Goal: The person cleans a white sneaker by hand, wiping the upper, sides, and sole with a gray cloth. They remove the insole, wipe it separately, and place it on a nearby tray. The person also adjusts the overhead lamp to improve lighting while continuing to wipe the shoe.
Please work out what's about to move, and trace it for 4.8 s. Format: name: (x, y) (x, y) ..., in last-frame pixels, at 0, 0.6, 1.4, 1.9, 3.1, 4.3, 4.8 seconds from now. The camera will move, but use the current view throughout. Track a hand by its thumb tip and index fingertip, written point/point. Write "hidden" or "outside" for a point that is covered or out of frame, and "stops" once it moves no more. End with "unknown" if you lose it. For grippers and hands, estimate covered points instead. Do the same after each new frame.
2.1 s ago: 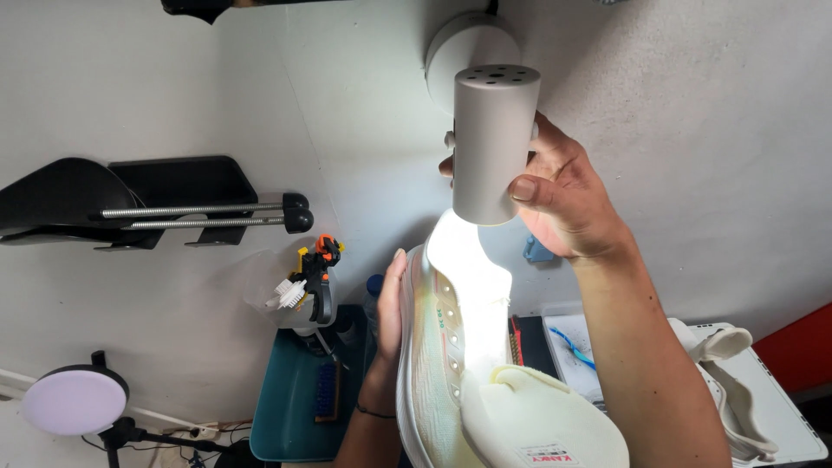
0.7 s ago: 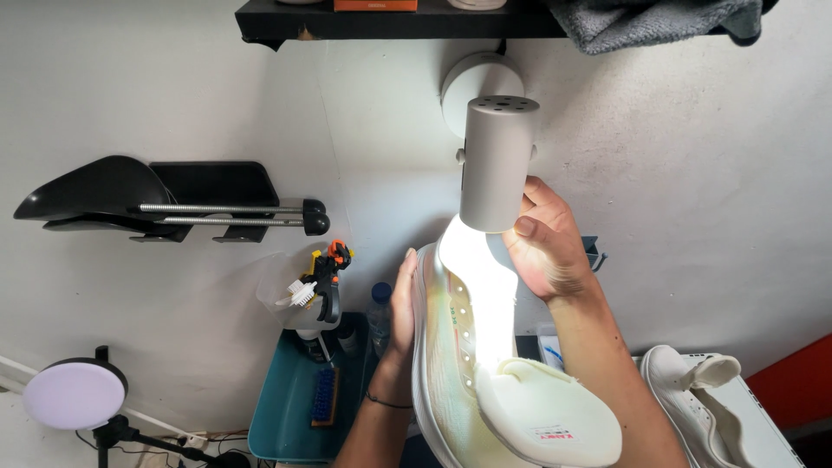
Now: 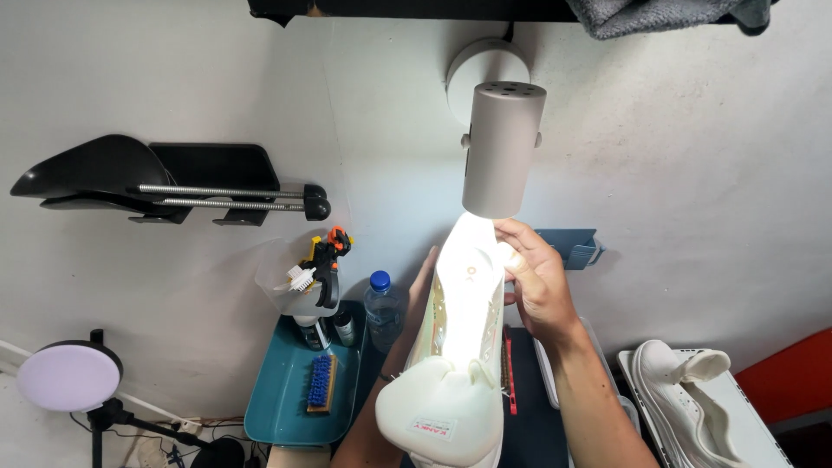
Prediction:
white sneaker: (458, 344) (473, 373) (463, 451) outside (449, 443) (452, 452) (465, 439)
left hand: (431, 241)/(452, 247) (438, 260)/(468, 265) (421, 373)/(461, 376) (417, 405)/(442, 422) (385, 388)/(407, 373) (372, 436)/(395, 403) (404, 408)/(385, 396)
right hand: (504, 252)/(489, 223) (496, 275)/(483, 251) (487, 391)/(473, 371) (473, 415)/(460, 396) (499, 404)/(467, 410) (467, 402)/(461, 416) (487, 398)/(494, 420)

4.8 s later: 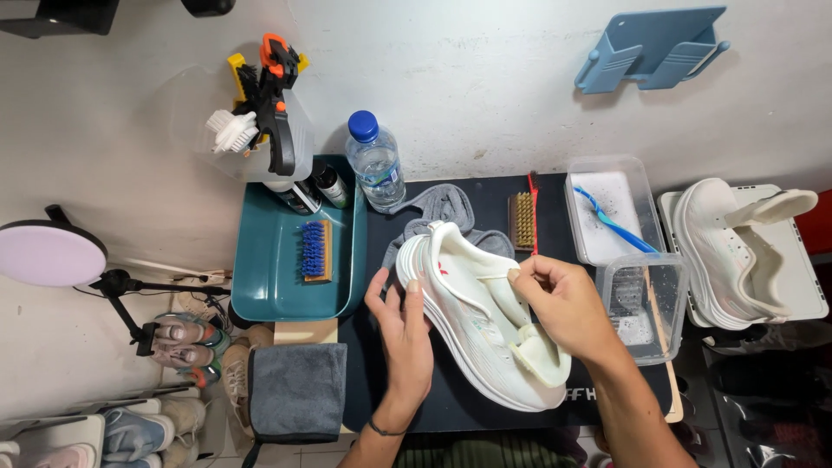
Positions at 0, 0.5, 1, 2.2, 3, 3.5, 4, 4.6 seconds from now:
white sneaker: (484, 319) (479, 318) (476, 310) (484, 285) (467, 298) (464, 297) (458, 293) (457, 292)
left hand: (409, 288)/(387, 270) (454, 282)/(461, 286) (454, 272)/(462, 280) (418, 322)/(412, 297) (418, 268)/(421, 278) (376, 251)/(422, 273) (452, 323)/(458, 291) (456, 324)/(447, 262)
right hand: (512, 273)/(520, 298) (509, 307)/(514, 320) (505, 309)/(509, 322) (547, 263)/(565, 249) (522, 322)/(554, 285) (540, 297)/(543, 295) (515, 299)/(510, 299) (503, 300)/(513, 277)

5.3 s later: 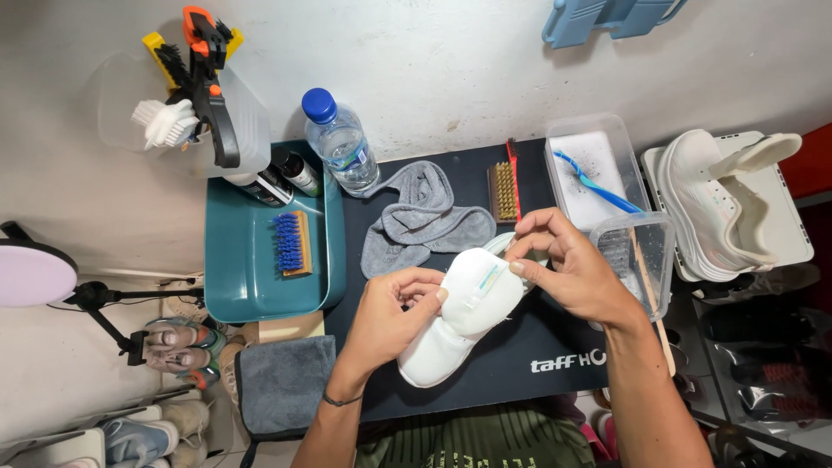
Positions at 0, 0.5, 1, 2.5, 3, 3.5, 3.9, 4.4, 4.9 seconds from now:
white sneaker: (462, 312) (461, 310) (461, 310) (467, 284) (447, 273) (450, 291) (444, 283) (438, 274) (439, 264)
left hand: (442, 295)/(449, 279) (442, 293)/(446, 279) (441, 292)/(443, 278) (440, 306)/(451, 264) (409, 271)/(441, 253) (408, 257)/(456, 265) (394, 250)/(457, 275) (394, 252)/(465, 287) (336, 262)/(401, 245)
right hand: (511, 267)/(516, 231) (514, 273)/(512, 237) (513, 277)/(510, 245) (518, 226)/(533, 193) (600, 294)/(511, 283) (494, 272)/(504, 231) (531, 245)/(520, 205) (525, 218)/(507, 199) (539, 222)/(512, 225)

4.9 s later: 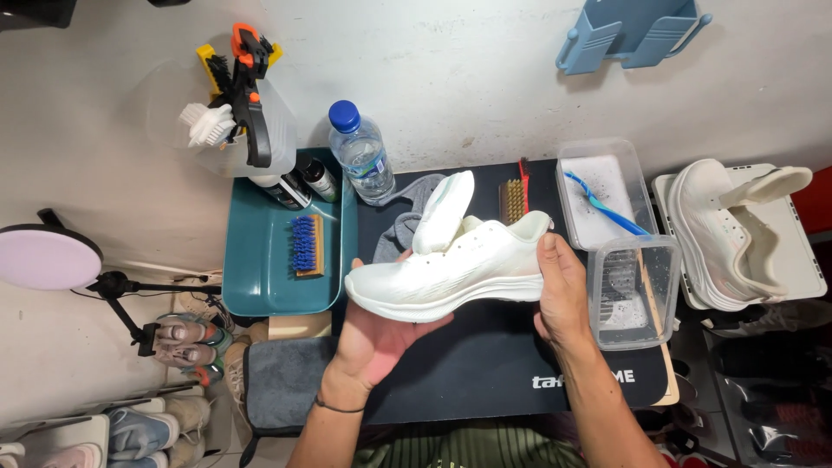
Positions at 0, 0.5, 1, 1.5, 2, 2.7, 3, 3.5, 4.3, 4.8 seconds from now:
white sneaker: (449, 270) (453, 272) (472, 277) (470, 284) (491, 314) (466, 258) (465, 244) (471, 242) (465, 247) (462, 249)
left hand: (351, 261)/(413, 250) (330, 256)/(376, 246) (358, 225)/(401, 232) (362, 226)/(424, 225) (405, 246)/(469, 263) (486, 337)/(392, 208) (469, 305)/(420, 201) (488, 300)/(425, 228) (496, 301)/(425, 253) (498, 296)/(422, 265)
right hand: (547, 236)/(521, 238) (559, 254)/(528, 239) (574, 273)/(550, 251) (560, 294)/(540, 273) (571, 304)/(551, 308) (526, 216)/(529, 250) (528, 212)/(520, 238) (532, 220)/(537, 254) (526, 225)/(517, 250) (490, 264)/(507, 259)

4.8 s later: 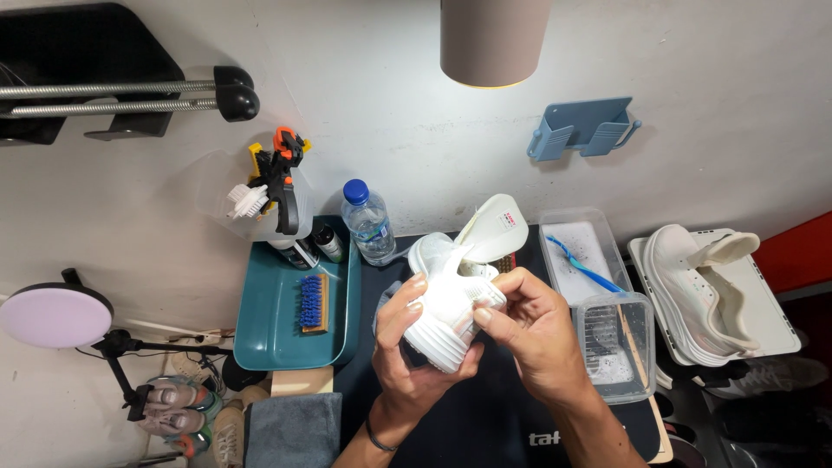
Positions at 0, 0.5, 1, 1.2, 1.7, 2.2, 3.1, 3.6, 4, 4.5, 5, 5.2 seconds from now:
white sneaker: (452, 299) (459, 308) (451, 321) (457, 330) (462, 329) (459, 324) (502, 301) (791, 305) (814, 291) (756, 279) stops
white sneaker: (695, 294) (695, 294) (695, 294) (695, 294) (695, 294) (695, 294) (695, 294) (695, 294) (728, 276) (722, 283) (730, 284) (741, 283)
left hand: (483, 339)/(419, 311) (429, 398)/(409, 308) (461, 353)/(431, 293) (472, 382)/(421, 291) (474, 400)/(417, 296) (476, 391)/(409, 292) (489, 347)/(459, 288) outside/(816, 287) (764, 374)/(752, 332) (729, 368)/(727, 333) (736, 357)/(734, 331) (749, 344)/(737, 333)
right hand: (476, 312)/(491, 308) (467, 351)/(482, 349) outside/(468, 430) (497, 365)/(530, 298) (489, 380)/(465, 370) (490, 386)/(518, 363) (527, 392)/(604, 342) (800, 378)/outside (827, 334)/outside (779, 311)/outside (808, 337)/outside (814, 330)/(801, 342)

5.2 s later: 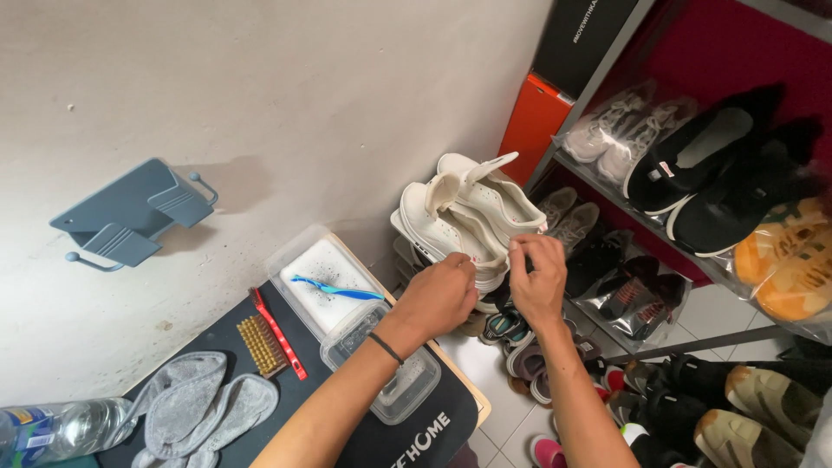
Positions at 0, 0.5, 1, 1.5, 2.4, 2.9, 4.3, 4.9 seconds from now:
white sneaker: (451, 234) (445, 241) (376, 319) outside outside outside outside outside
left hand: (472, 293)/(467, 282) (433, 327)/(420, 339) outside/(157, 419) outside outside outside outside outside
right hand: (512, 244)/(510, 259) (465, 277)/(474, 266) (420, 396)/(441, 379) outside outside outside outside outside

